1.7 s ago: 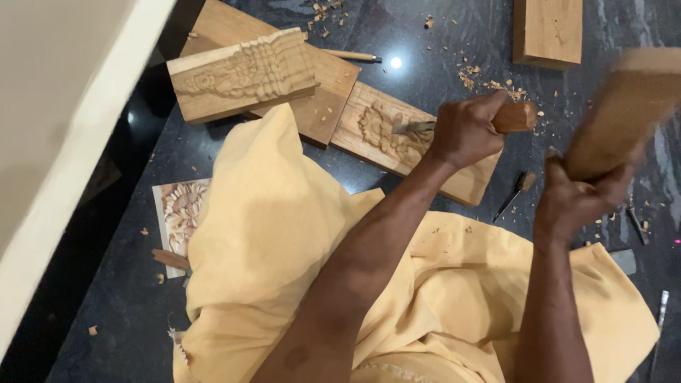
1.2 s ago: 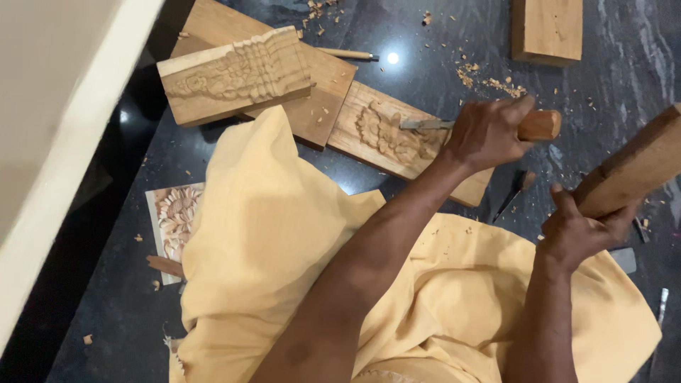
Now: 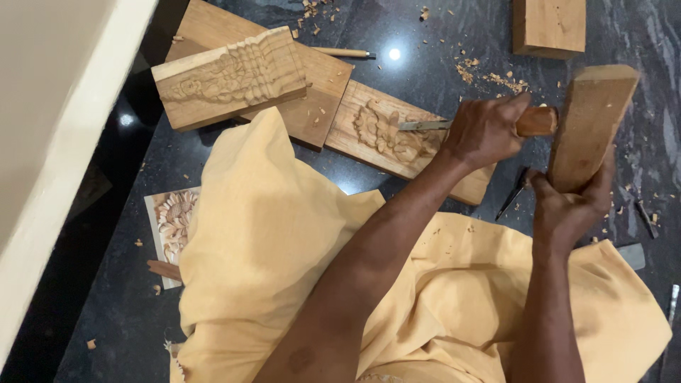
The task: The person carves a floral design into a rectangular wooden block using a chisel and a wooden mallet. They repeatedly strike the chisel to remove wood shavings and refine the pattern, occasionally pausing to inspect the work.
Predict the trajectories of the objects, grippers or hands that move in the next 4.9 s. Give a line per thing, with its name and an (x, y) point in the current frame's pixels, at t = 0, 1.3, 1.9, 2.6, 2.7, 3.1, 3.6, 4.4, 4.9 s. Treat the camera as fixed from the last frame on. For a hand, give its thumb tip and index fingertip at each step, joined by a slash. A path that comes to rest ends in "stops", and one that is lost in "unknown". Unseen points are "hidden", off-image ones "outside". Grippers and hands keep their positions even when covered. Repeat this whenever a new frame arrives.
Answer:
wooden-handled steel chisel: (479, 123) (476, 126) (472, 127) (479, 120) (477, 120) (476, 119) (473, 125) (473, 121) (466, 113)
flat wooden mallet: (588, 133) (571, 142) (600, 147) (631, 164) (633, 165) (630, 167) (609, 146) (611, 151) (624, 131)
left hand: (521, 125)/(522, 110) (508, 132)/(519, 114) (507, 132)/(516, 117) (516, 123)/(526, 98) (512, 123)/(524, 94) (515, 121)/(521, 98) (507, 128)/(514, 116) (507, 123)/(513, 108) (504, 113)/(510, 91)
right hand: (543, 172)/(607, 150) (536, 175)/(575, 155) (537, 181)/(586, 159) (561, 179)/(618, 170) (563, 183)/(616, 172) (563, 174)/(625, 163) (536, 175)/(601, 154) (533, 171)/(597, 148) (550, 155)/(629, 131)

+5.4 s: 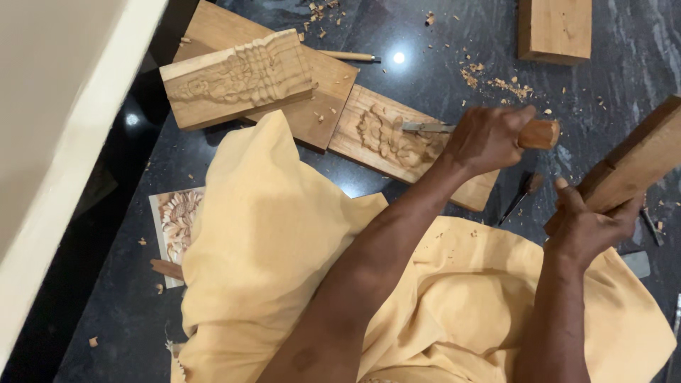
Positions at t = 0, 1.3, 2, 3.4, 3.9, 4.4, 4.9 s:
wooden-handled steel chisel: (482, 131) (478, 125) (491, 121) (480, 122) (479, 121) (478, 115) (477, 110)
flat wooden mallet: (628, 167) (582, 137) (643, 178) (630, 157) (621, 148) (637, 139) (639, 118)
left hand: (514, 139)/(527, 119) (513, 127)/(520, 114) (533, 126)/(549, 90) (514, 124)/(526, 101) (513, 122)/(528, 92) (512, 112)/(519, 93) (516, 107)/(523, 77)
right hand: (556, 184)/(614, 173) (552, 176)/(586, 159) (579, 183)/(646, 174) (549, 173)/(637, 156) (541, 159)/(616, 145) (558, 151)/(628, 130) (560, 143)/(630, 107)

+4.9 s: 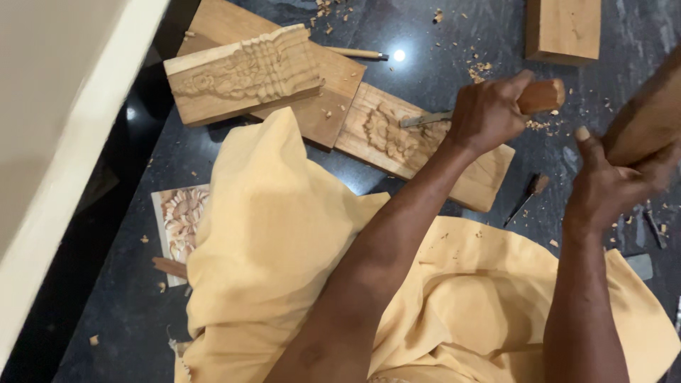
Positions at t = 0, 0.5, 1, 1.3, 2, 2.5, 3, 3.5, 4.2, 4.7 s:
wooden-handled steel chisel: (483, 109) (519, 121) (488, 131) (487, 128) (488, 124) (486, 124) (502, 122) (491, 122) (487, 124) (475, 118)
flat wooden mallet: (649, 119) (637, 155) (621, 176) (624, 175) (637, 174) (598, 142) (636, 156) (633, 166) (614, 150) (590, 139)
left hand: (523, 106)/(531, 76) (557, 132)/(578, 106) (534, 149)/(538, 120) (537, 143)/(540, 114) (533, 134)/(535, 114) (521, 130)/(532, 112) (542, 130)/(552, 109) (531, 129)/(538, 109) (523, 127)/(529, 117) (515, 119)/(525, 106)
right hand: (567, 143)/(640, 108) (557, 182)/(631, 165) (552, 200)/(599, 186) (555, 198)/(603, 185) (564, 194)/(626, 183) (541, 177)/(597, 155) (556, 177)/(623, 167) (560, 187)/(628, 175) (541, 183)/(610, 166) (536, 177)/(597, 156)

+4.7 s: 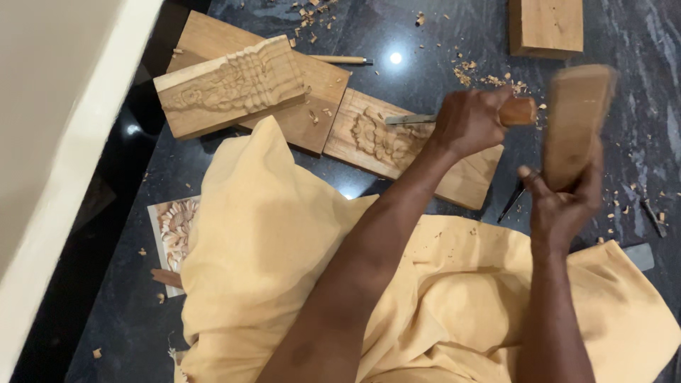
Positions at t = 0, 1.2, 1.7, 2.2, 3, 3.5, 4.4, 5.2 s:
wooden-handled steel chisel: (462, 116) (477, 119) (476, 120) (475, 119) (476, 119) (471, 120) (468, 117) (478, 118)
flat wooden mallet: (575, 130) (633, 157) (631, 153) (632, 160) (630, 161) (578, 143) (625, 138) (631, 147)
left hand: (501, 115)/(509, 101) (517, 121)/(522, 98) (512, 120)/(525, 92) (516, 120)/(520, 104) (512, 124)/(523, 97) (510, 126)/(513, 113) (504, 122)/(508, 105) (516, 120)/(525, 102)
right hand: (524, 171)/(583, 147) (557, 177)/(631, 165) (557, 179)/(635, 163) (561, 185)/(624, 171) (558, 188)/(636, 169) (526, 184)/(598, 160) (541, 165)/(620, 145) (557, 181)/(649, 165)

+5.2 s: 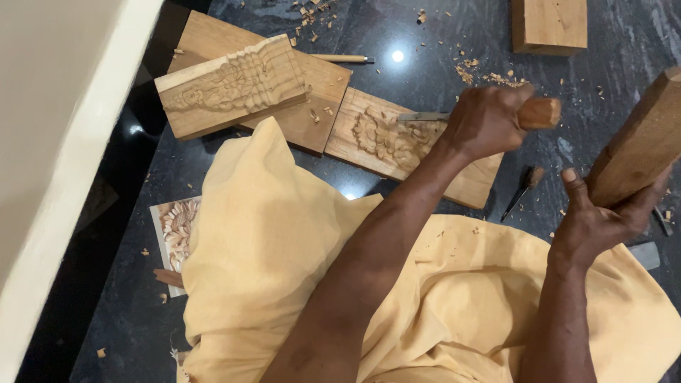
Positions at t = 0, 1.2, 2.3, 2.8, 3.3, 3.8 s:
wooden-handled steel chisel: (480, 115) (479, 110) (477, 108) (475, 107) (469, 103) (482, 104)
flat wooden mallet: (635, 144) (635, 143) (587, 108) (589, 101) (612, 92) (637, 122)
left hand: (519, 117)/(528, 99) (517, 111)/(522, 91) (515, 107)/(523, 82) (515, 105)/(518, 86) (511, 101)/(515, 75) (529, 104)/(532, 76)
right hand: (560, 179)/(654, 162) (562, 177)/(649, 151) (537, 163)/(607, 132) (542, 154)/(612, 121) (541, 148)/(616, 111) (566, 166)/(642, 138)

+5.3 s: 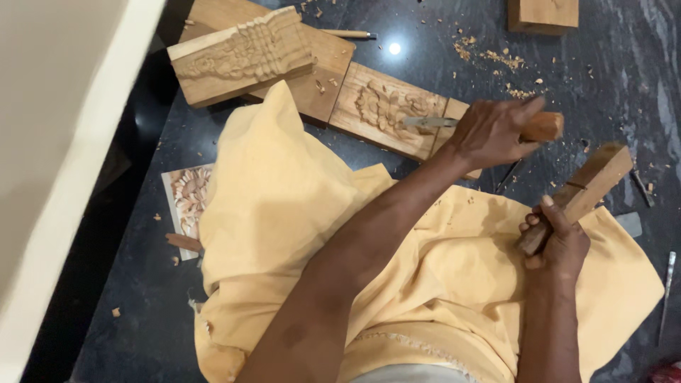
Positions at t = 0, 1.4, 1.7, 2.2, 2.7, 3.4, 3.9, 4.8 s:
wooden-handled steel chisel: (483, 124) (473, 122) (472, 121) (472, 120) (470, 80) (476, 99) (476, 100) (477, 110)
flat wooden mallet: (580, 196) (591, 184) (588, 187) (587, 185) (587, 180) (586, 183) (588, 181) (597, 129)
left hand: (533, 144)/(539, 109) (519, 130)/(522, 104) (517, 126)/(521, 104) (519, 129)/(519, 104) (524, 73)/(514, 40) (525, 99)/(518, 73) (523, 96)/(517, 74) (513, 106)/(519, 88)
right hand: (547, 201)/(550, 205) (543, 196)/(559, 196) (539, 200)/(554, 200) (535, 200)/(551, 200) (528, 200)/(551, 196) (533, 201)/(552, 198) (537, 201)/(555, 196) (547, 149)/(583, 130)

